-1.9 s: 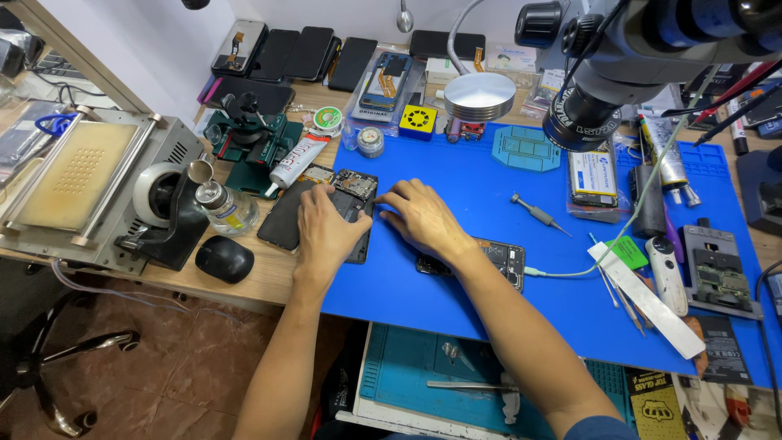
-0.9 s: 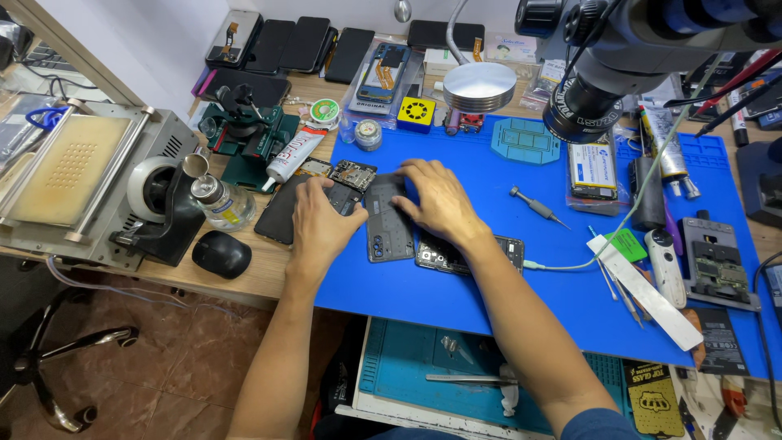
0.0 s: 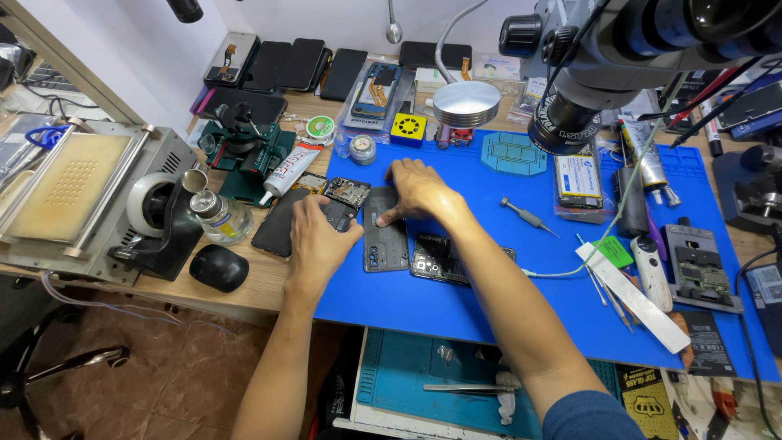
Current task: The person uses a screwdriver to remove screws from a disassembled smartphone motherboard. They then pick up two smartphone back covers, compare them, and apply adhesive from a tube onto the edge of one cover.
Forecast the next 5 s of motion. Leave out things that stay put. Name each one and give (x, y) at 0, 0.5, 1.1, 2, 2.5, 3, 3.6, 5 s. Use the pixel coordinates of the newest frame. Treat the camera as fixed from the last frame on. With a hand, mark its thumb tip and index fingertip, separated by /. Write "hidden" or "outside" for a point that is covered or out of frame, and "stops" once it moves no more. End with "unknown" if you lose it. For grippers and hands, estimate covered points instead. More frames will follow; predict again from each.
glossy black phone back cover: (386, 229) (414, 206) (474, 170) (445, 185) (458, 181) (448, 169) (454, 166) (461, 171)
black phone back cover with yellow tape: (336, 219) (343, 212) (359, 218) (357, 226) stops
phone motherboard: (347, 192) (354, 188) (363, 192) stops
left hand: (352, 227)/(326, 203) (361, 223)/(333, 199) (372, 228)/(346, 208) (401, 193)/(395, 192) (354, 219)/(354, 216) (442, 182)/(439, 168) (433, 171)/(435, 157) (447, 185)/(444, 175)
right hand: (379, 227)/(390, 179) (421, 186)/(441, 174) (504, 180)/(526, 154) (467, 196)/(485, 167) (480, 193)/(499, 166) (473, 205)/(464, 197) (490, 194)/(492, 169) (454, 218)/(490, 165)

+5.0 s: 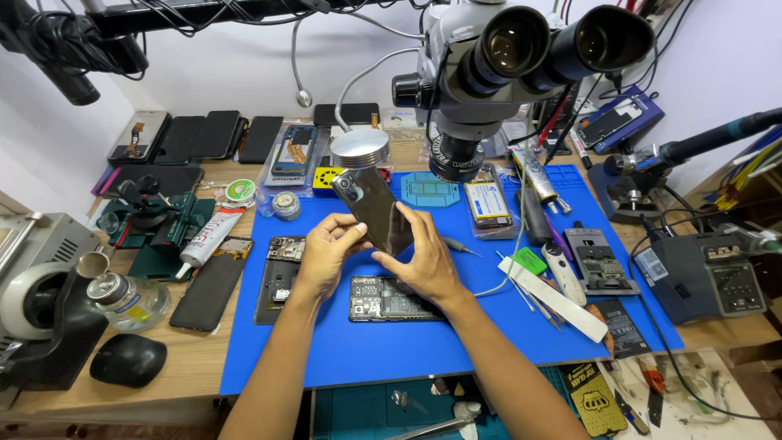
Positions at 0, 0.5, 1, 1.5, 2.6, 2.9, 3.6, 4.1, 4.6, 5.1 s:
glossy black phone back cover: (374, 211) (369, 213) (373, 218) (374, 231) (373, 237) (374, 238) (372, 247) (374, 241) (375, 236) (371, 232)
black phone back cover with yellow tape: (279, 280) (279, 280) (279, 280) (279, 280) (259, 274) (261, 275) (348, 236) (370, 221) (303, 193) (316, 200)
left hand: (365, 227)/(361, 218) (343, 214)/(343, 213) (264, 245)/(259, 235) (298, 320)/(243, 298) (253, 310)/(242, 286) (252, 310)/(256, 294) (347, 270)/(347, 274) (359, 225)/(357, 204) (293, 198)/(293, 187) (300, 203)/(303, 189)
right hand: (375, 257)/(398, 202) (377, 255)/(397, 202) (383, 255)/(398, 211) (384, 260)/(397, 221) (383, 261)/(397, 225) (384, 262)/(397, 226) (366, 252)/(362, 247) (388, 230)/(381, 221) (384, 260)/(403, 225) (379, 262)/(399, 225)

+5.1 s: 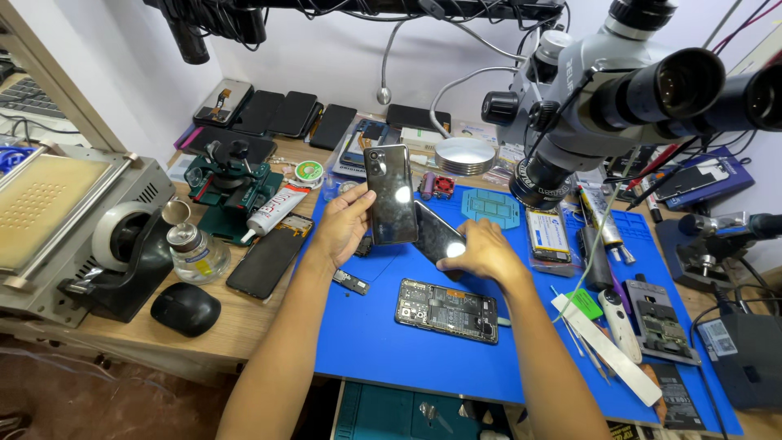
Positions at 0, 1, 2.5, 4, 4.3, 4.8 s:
glossy black phone back cover: (436, 237) (435, 204) (437, 203) (431, 206) (428, 207) (421, 212)
black phone back cover with yellow tape: (391, 194) (389, 197) (390, 200) (387, 200) (394, 209) (392, 218)
left hand: (375, 194)/(379, 181) (371, 199)/(379, 188) (369, 204)/(379, 192) (366, 204)/(374, 193) (386, 213)/(394, 197) (387, 229)/(392, 207)
right hand: (440, 268)/(463, 236) (450, 224)/(446, 212) (449, 227)/(444, 218) (445, 228)/(443, 219) (443, 227)/(440, 218) (437, 233)/(431, 222)

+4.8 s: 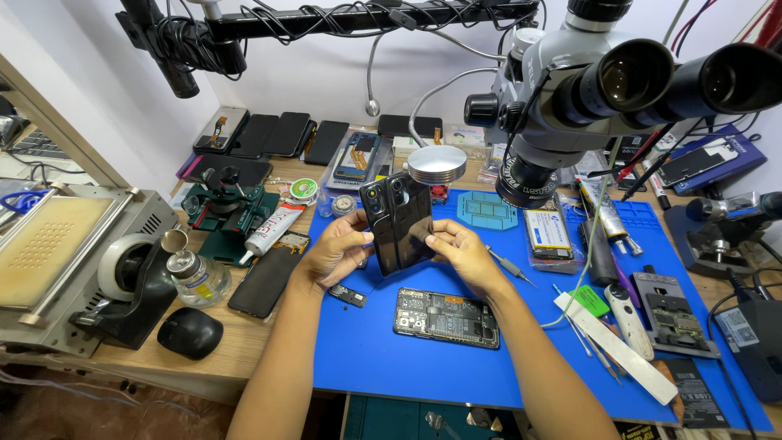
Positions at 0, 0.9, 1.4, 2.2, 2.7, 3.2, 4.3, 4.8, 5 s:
glossy black phone back cover: (411, 219) (404, 222) (406, 221) (446, 223) (429, 220) stops
black phone back cover with yellow tape: (380, 227) (375, 229) (375, 223) (338, 218) (348, 217) stops
left hand: (374, 239)/(378, 217) (371, 237)/(374, 218) (370, 231)/(375, 211) (322, 194)/(369, 195) (309, 196)/(371, 192) (303, 192)/(369, 190) (316, 193)/(369, 191) (319, 193)/(370, 196) (319, 193)/(371, 197)
right hand: (428, 239)/(422, 228) (424, 242)/(418, 231) (425, 240)/(420, 231) (446, 215)/(425, 223) (458, 207)/(412, 230) (453, 213)/(411, 227) stops

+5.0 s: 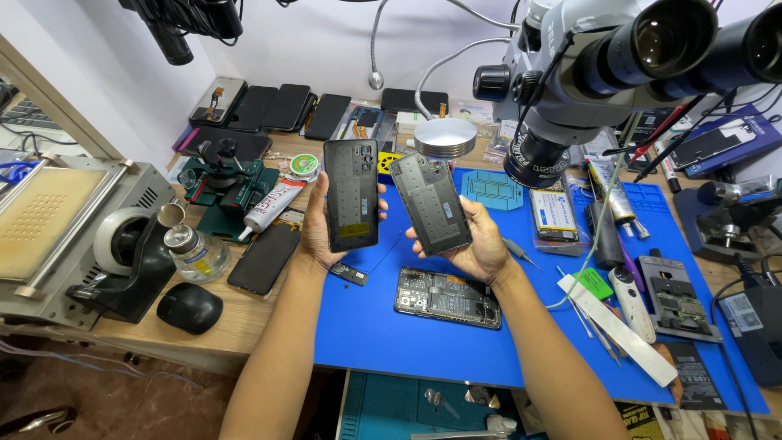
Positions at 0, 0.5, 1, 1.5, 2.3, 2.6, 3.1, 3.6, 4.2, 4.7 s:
glossy black phone back cover: (431, 204) (430, 204) (431, 202) (433, 199) (433, 194) (428, 196) (427, 200) (414, 201) (446, 198) (441, 201)
black phone back cover with yellow tape: (351, 196) (352, 199) (351, 195) (350, 195) (379, 193) (381, 194) (387, 200) (380, 201) (295, 204) (291, 243)
left hand: (320, 168)/(374, 174) (320, 169)/(376, 178) (316, 166)/(374, 173) (315, 166)/(373, 166) (365, 190)/(372, 174) (371, 199)/(378, 176) (376, 208)/(383, 183) (376, 208)/(379, 188) (283, 176)/(300, 182) (287, 229)/(276, 220)
right hand: (462, 196)/(415, 210) (462, 195)/(417, 208) (463, 194)/(418, 208) (462, 190)/(418, 205) (443, 202)/(444, 184) (437, 209)/(439, 190) (432, 212)/(435, 195) (426, 219)/(429, 209) (458, 202)/(458, 191) (452, 205)/(452, 193)

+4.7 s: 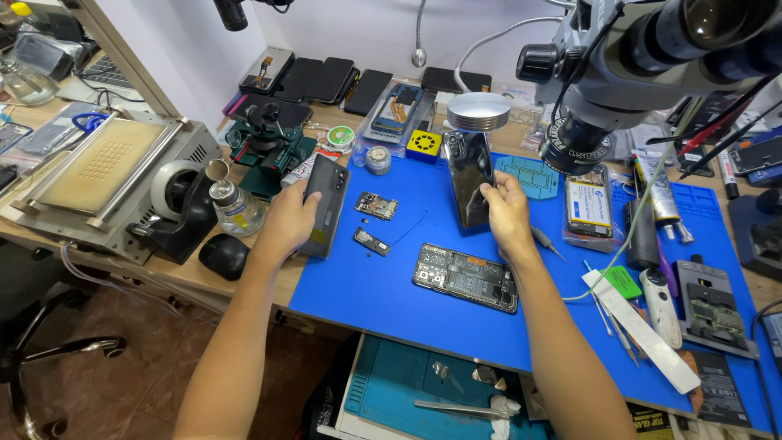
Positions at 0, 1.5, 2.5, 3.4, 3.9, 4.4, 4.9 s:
glossy black phone back cover: (472, 181) (445, 179) (457, 182) (449, 183) (449, 181) (456, 198) (456, 200)
black phone back cover with yellow tape: (323, 205) (339, 227) stops
white and red adhesive tube: (297, 175) (297, 175) (297, 175) (299, 158) (592, 338) (561, 296) (480, 310)
left hand: (320, 192)/(311, 183) (471, 161)/(471, 159) (445, 194)/(449, 185) (460, 189)/(472, 176) (462, 189)/(473, 173) (462, 195)/(488, 195) (459, 192)/(486, 194)
right hand: (483, 185)/(485, 173) (472, 185)/(461, 187) (373, 204)/(366, 192) (295, 191)/(284, 187) (634, 324)/(627, 312) (542, 295)/(569, 281) (460, 279)/(456, 266)

